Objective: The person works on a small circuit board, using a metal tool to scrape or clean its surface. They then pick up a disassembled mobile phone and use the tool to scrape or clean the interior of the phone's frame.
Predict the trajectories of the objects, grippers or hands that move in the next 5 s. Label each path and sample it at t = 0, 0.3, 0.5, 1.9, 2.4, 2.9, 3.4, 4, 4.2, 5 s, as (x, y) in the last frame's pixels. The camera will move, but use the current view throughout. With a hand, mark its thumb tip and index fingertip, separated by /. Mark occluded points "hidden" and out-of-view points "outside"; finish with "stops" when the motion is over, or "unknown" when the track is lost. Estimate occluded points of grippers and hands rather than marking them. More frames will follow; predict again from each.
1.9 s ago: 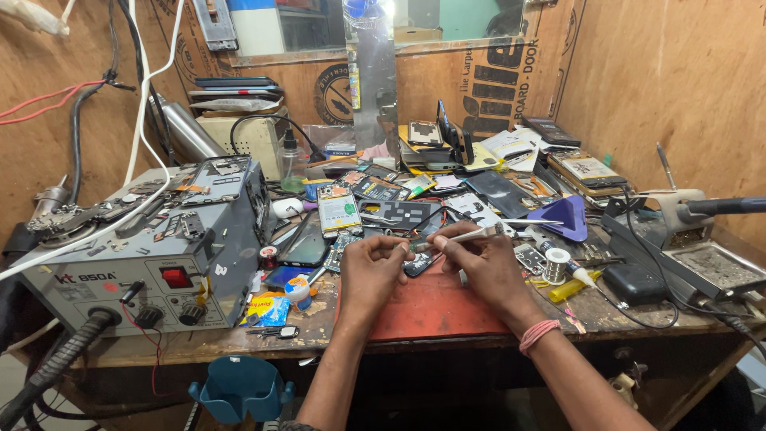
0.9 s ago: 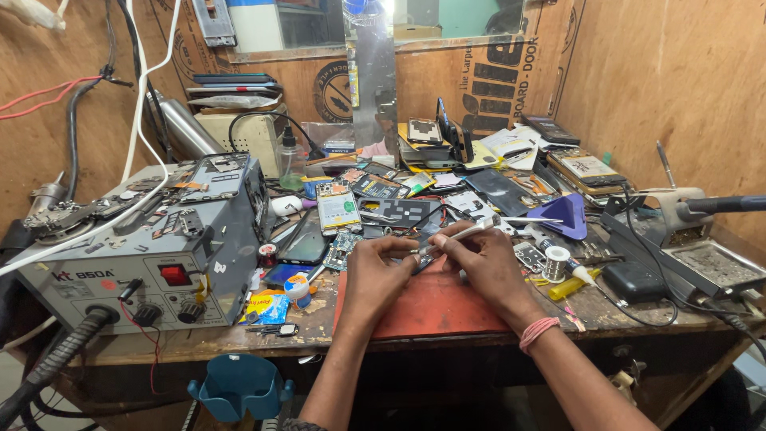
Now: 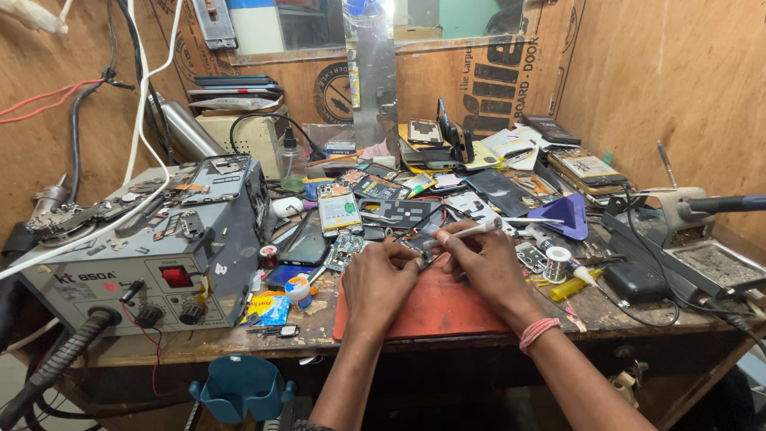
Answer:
right hand: (441, 237)/(435, 238) (433, 249)/(434, 245) (432, 250)/(433, 245) (431, 250)/(430, 247) (431, 252)/(430, 251) (432, 248)/(432, 243) (431, 249)/(431, 246) (437, 244)/(438, 240) stops

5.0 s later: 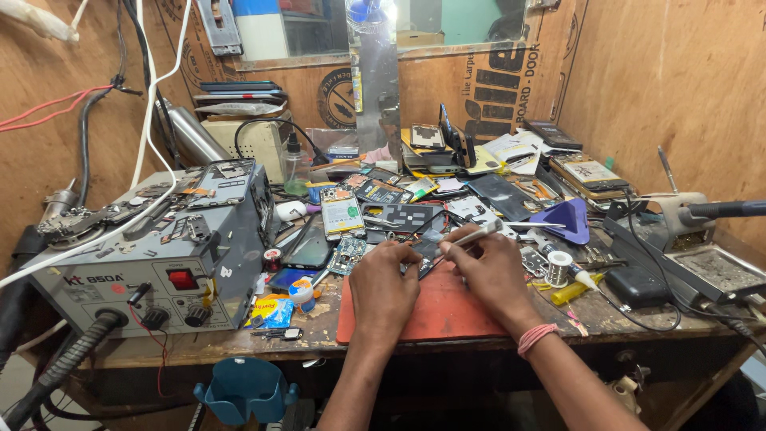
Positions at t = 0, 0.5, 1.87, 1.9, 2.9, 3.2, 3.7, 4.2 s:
right hand: (444, 245)/(446, 245) (443, 245)/(436, 258) (463, 219)/(446, 238) (461, 220)/(446, 239) (448, 235)/(437, 237) (451, 241)/(438, 249) (444, 242)/(435, 250) (440, 248)/(436, 254)

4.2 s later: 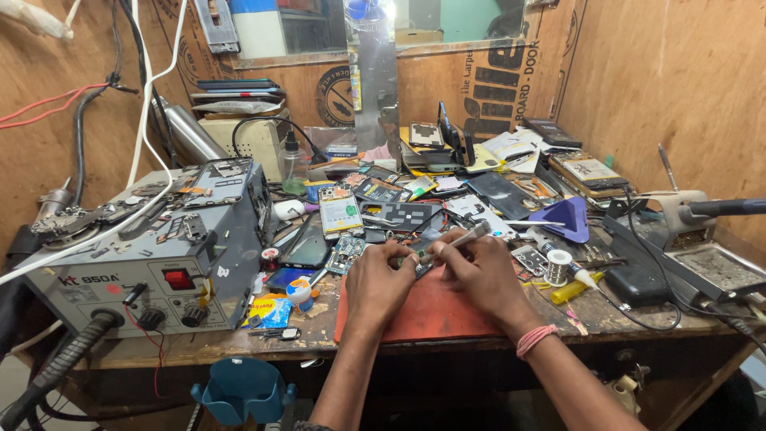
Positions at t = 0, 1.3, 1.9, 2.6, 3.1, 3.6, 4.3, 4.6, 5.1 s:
silver pen-shaped scraping tool: (458, 242) (463, 238) (465, 236) (466, 237) (463, 239) (465, 237) (468, 235) (467, 233) (506, 230)
left hand: (413, 256)/(409, 254) (415, 258)/(410, 257) (416, 256)/(412, 256) (416, 258)/(412, 257) (415, 256)/(412, 255) (414, 256)/(411, 255) (415, 256)/(411, 255) (413, 255)/(411, 255) (426, 261)/(425, 263)
right hand: (439, 246)/(436, 253) (444, 241)/(433, 246) (445, 238)/(434, 242) (445, 237)/(435, 242) (445, 241)/(436, 251) (445, 237)/(435, 242) (448, 235)/(440, 240) (456, 230)/(444, 241) (493, 221)/(497, 230)

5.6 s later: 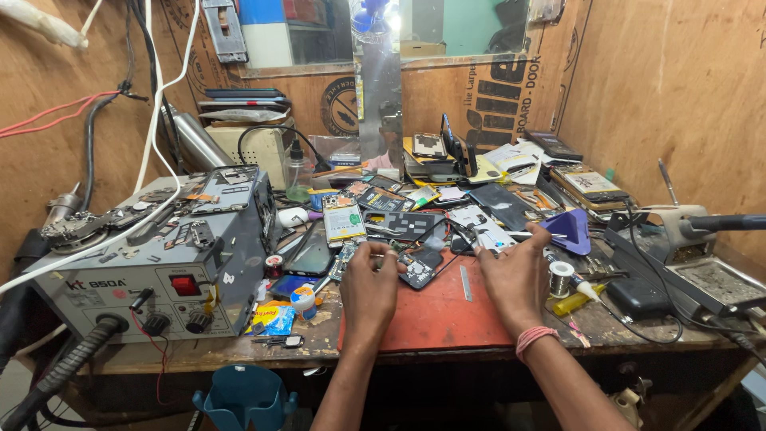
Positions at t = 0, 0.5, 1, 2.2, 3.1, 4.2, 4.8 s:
small green circuit board: (396, 263) (436, 294) (436, 294) (436, 294) (425, 280) stops
disassembled black phone: (420, 267) (420, 267) (420, 267) (418, 248) stops
metal tweezers: hidden (470, 244) (471, 249) (473, 239) (459, 261) (455, 273) (453, 274)
left hand: (392, 251)/(392, 254) (421, 268)/(416, 269) (397, 250)/(395, 228) (424, 272)/(418, 268) (416, 277)/(412, 274) stops
right hand: (477, 248)/(530, 228) (466, 250)/(473, 242) (464, 253)/(468, 248) (468, 241)/(474, 237) (454, 265)/(454, 258) (443, 275)/(442, 270) (443, 279)/(442, 273)

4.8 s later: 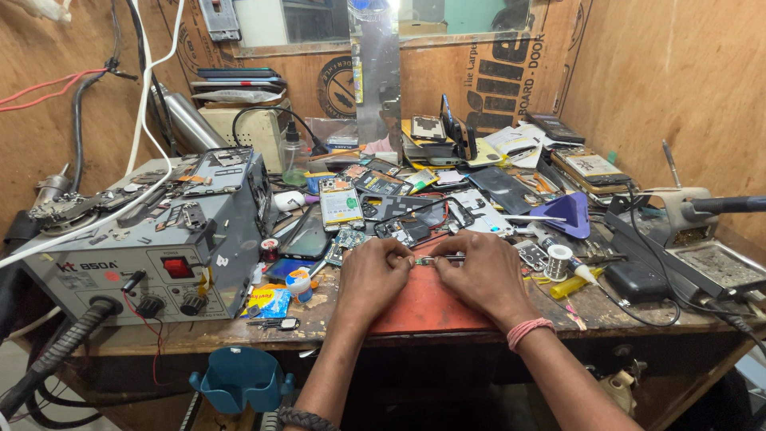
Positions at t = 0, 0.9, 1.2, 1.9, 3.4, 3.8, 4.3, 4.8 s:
metal tweezers: (449, 257) (451, 258) (454, 246) (459, 232) (461, 235) (462, 235) (453, 251) (448, 253)
left hand: (407, 263)/(407, 257) (403, 262)/(409, 257) (408, 253)/(396, 252) (394, 253)/(393, 250) (408, 260)/(426, 254) (410, 259)/(415, 253) (408, 260)/(408, 255) (408, 259)/(408, 254)
right hand: (438, 261)/(437, 256) (440, 260)/(436, 256) (446, 246)/(442, 238) (450, 243)/(463, 236) (449, 235)/(457, 231) (451, 237)/(452, 229) (438, 255)/(436, 244) (436, 258)/(436, 248)

